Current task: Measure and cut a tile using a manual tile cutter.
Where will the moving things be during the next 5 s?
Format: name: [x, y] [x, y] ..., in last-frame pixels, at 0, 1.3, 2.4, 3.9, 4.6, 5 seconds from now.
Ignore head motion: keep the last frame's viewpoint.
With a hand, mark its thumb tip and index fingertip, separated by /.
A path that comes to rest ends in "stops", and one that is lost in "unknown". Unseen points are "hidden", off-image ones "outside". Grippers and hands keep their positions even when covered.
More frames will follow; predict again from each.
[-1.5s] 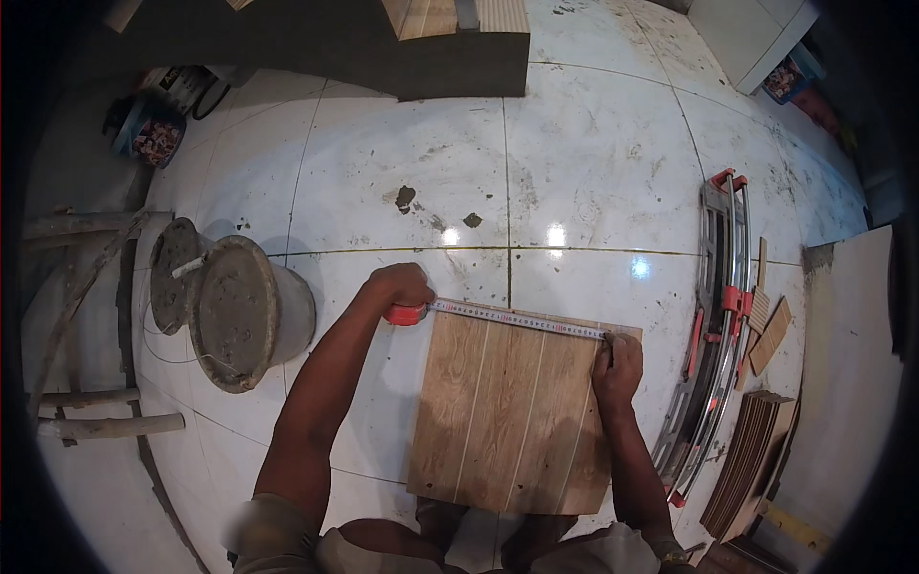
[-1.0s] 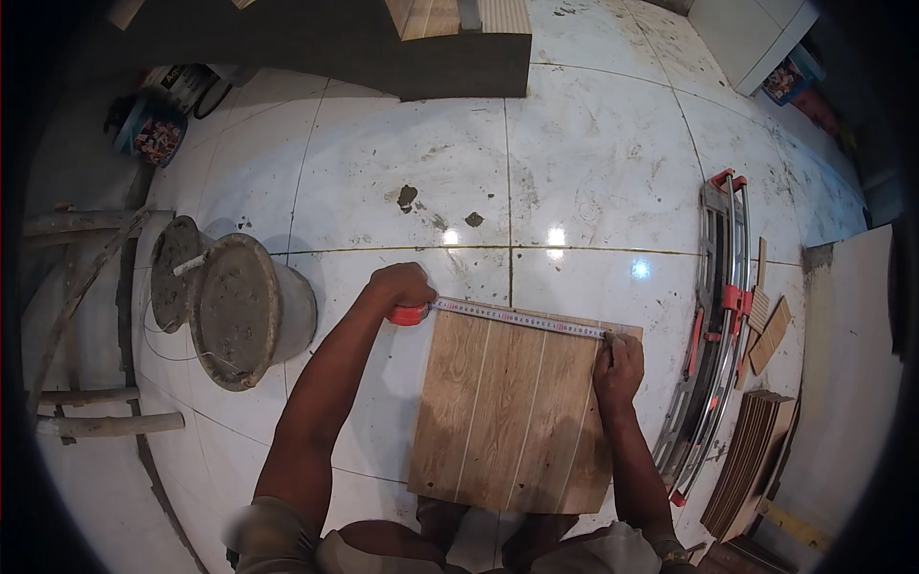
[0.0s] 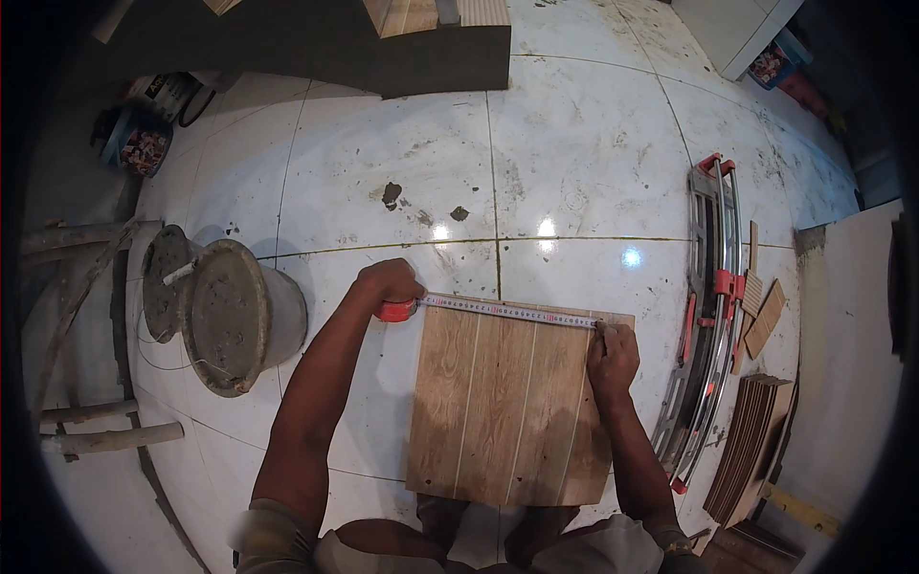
red tape measure: [395, 310] [398, 308] [383, 308] [363, 487] [367, 496] [368, 497]
left hand: [421, 295]/[403, 292] [421, 293]/[404, 290] [412, 293]/[395, 288] [397, 471]/[394, 475] [396, 483]/[395, 487] [397, 484]/[396, 487]
right hand: [606, 339]/[604, 326] [603, 335]/[604, 331] [598, 332]/[598, 323] [561, 504]/[564, 499] [561, 512]/[564, 507] [564, 514]/[566, 510]

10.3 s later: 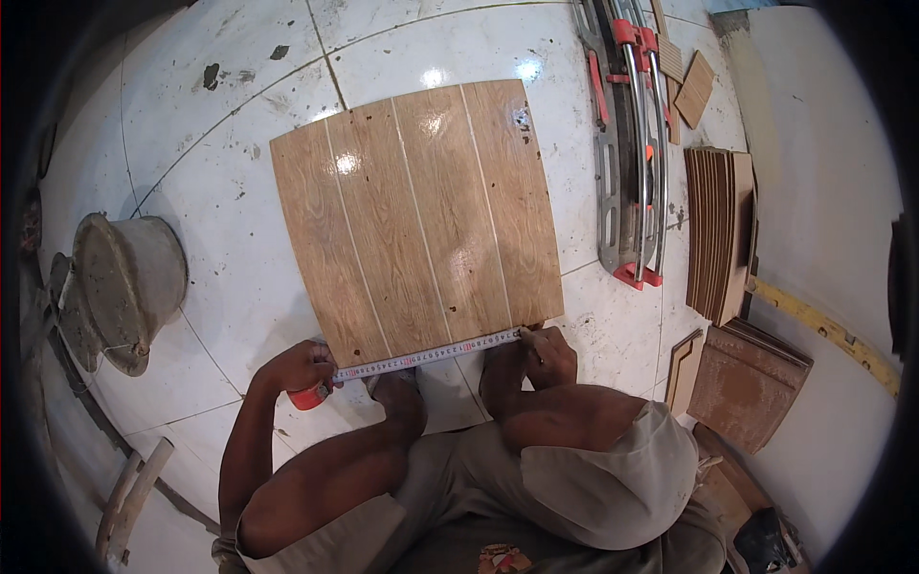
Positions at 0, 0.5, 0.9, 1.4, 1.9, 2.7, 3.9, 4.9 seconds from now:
large wood-look tile: [422, 225] [422, 225] [422, 225] [422, 225] [422, 225] [418, 209] [413, 174] [477, 158]
red tape measure: [309, 395] [298, 371] [253, 312] [253, 319] [250, 318] [257, 313] stops
manual tile cutter: [627, 125] [627, 125] [627, 125] [631, 98] [625, 95] [617, 95] [552, 181] [526, 177]
left hand: [331, 370]/[333, 374] [331, 377]/[344, 338] [271, 318]/[235, 259] [301, 286]/[275, 259] [296, 298]/[271, 272] [306, 268]/[321, 264] [287, 236]/[308, 229] [357, 213]/[367, 213]
right hand: [527, 340]/[521, 329] [485, 268]/[469, 252] [593, 215]/[599, 209] [636, 128]/[651, 129] [629, 134]/[624, 129] [641, 280]/[652, 283] [608, 373]/[615, 382] [600, 213]/[604, 222]

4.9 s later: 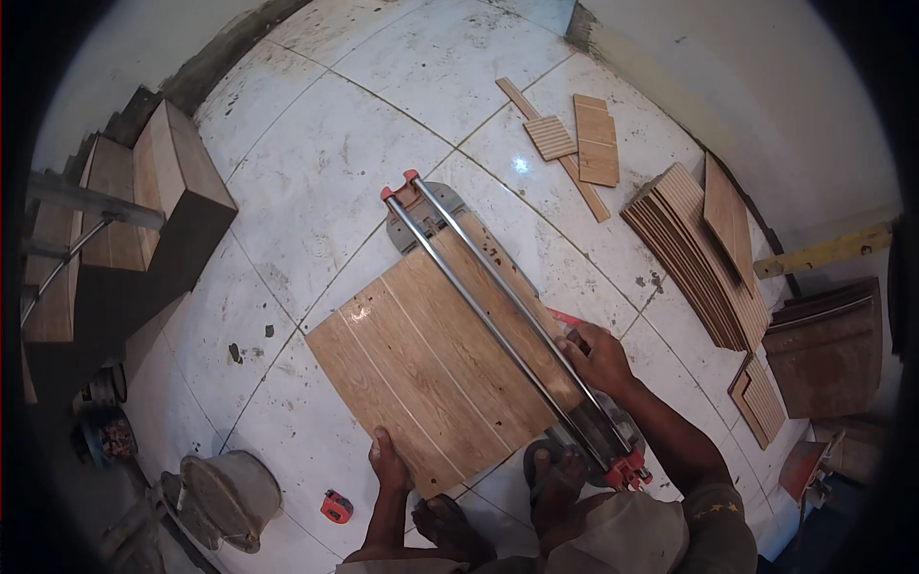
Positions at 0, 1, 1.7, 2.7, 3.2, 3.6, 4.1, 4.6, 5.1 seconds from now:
left hand: [377, 429]/[392, 421] [385, 425]/[395, 426] [395, 423]/[391, 418] [387, 417]/[387, 409] [392, 418]/[391, 411] [391, 416]/[391, 409] [393, 418]/[392, 410] [396, 416]/[395, 409] [406, 420]/[398, 413]
right hand: [564, 345]/[577, 346] [561, 333]/[574, 334] [557, 332]/[571, 332] [590, 385]/[591, 372] [595, 381]/[592, 377] [608, 393]/[614, 385] [668, 506]/[660, 531] [626, 478]/[631, 478] [619, 468]/[626, 467]

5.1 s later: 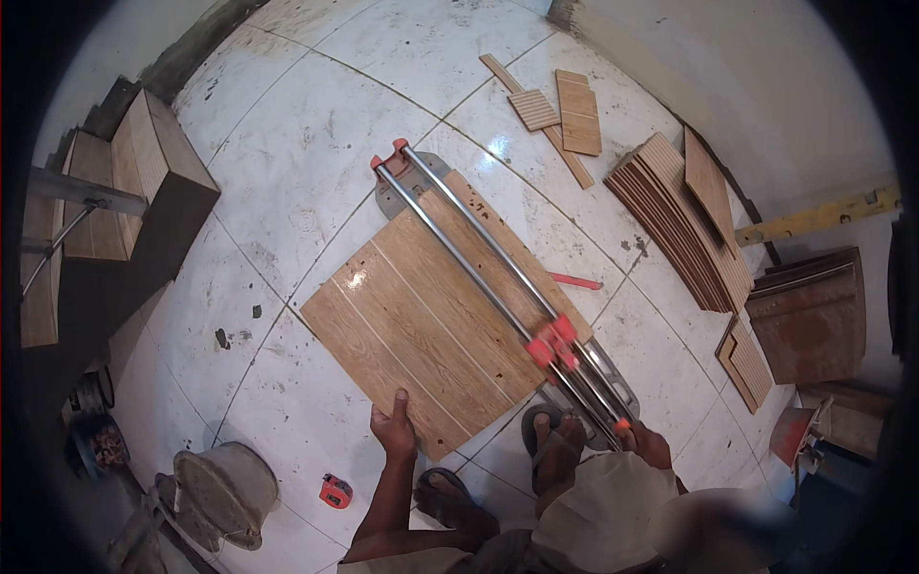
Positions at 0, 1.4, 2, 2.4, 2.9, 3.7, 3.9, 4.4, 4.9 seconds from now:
large wood-look tile: [442, 313] [436, 320] [435, 316] [435, 320] [436, 317] [428, 328] [429, 329] [420, 366] [396, 396]
narrow wood-look tile strip: hidden hidden hidden hidden [524, 244] [598, 223] [606, 242] stops
left hand: [400, 394]/[392, 388] [409, 387]/[402, 384] [407, 387]/[401, 385] [406, 389]/[399, 385] [404, 388]/[396, 381] [392, 390]/[395, 382] [394, 390]/[399, 381] [434, 443]/[434, 430] [442, 469]/[447, 459]
right hand: [617, 429]/[623, 429] [489, 269]/[497, 275] [641, 443]/[648, 436] [647, 420]/[662, 427] [538, 262]/[551, 266] [629, 243]/[636, 244] [568, 370]/[568, 375] [531, 360]/[520, 356] [495, 347]/[487, 352]

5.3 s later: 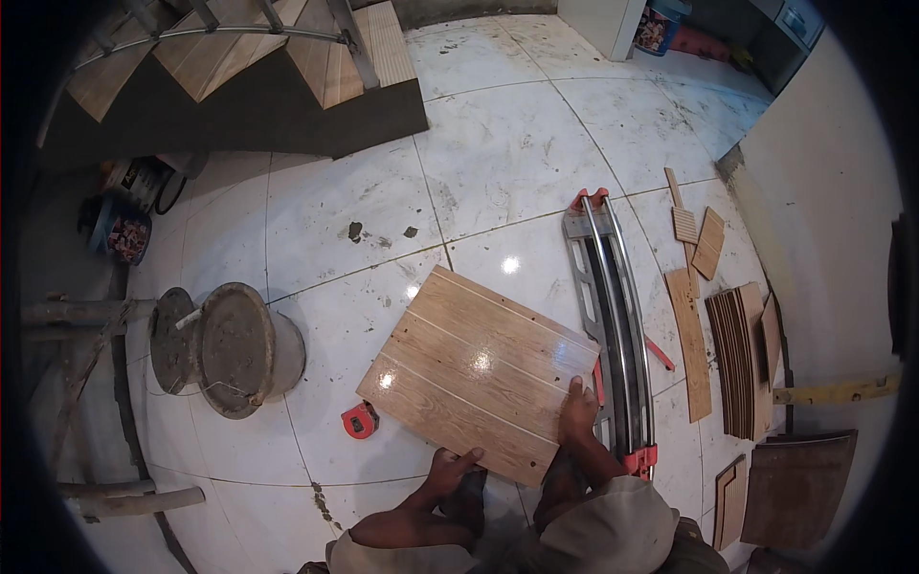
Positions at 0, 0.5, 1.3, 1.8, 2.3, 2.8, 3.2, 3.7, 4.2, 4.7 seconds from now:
large wood-look tile: [478, 372] [462, 336] [478, 369] [495, 378] [497, 383] [492, 385] [484, 386] stops
red tape measure: [359, 420] [359, 420] [359, 420] [359, 420] [359, 420] [359, 420] [365, 423] [431, 395] [347, 370] [356, 365]
left hand: [477, 451]/[481, 444] [417, 375]/[421, 371] [426, 327]/[413, 323] [455, 332]/[444, 324] [466, 337]/[449, 325] [409, 374]/[394, 358] [381, 424]/[353, 404] [449, 401]/[433, 383] [364, 364]/[349, 373] [371, 361]/[353, 370]
right hand: [578, 378]/[566, 380] [562, 371]/[545, 366] [582, 389]/[564, 387] [589, 410]/[571, 408] [587, 424]/[571, 424] [587, 426]/[571, 430] [567, 443]/[567, 465] [459, 396]/[462, 387] [526, 298]/[529, 294] [517, 308]/[513, 299]

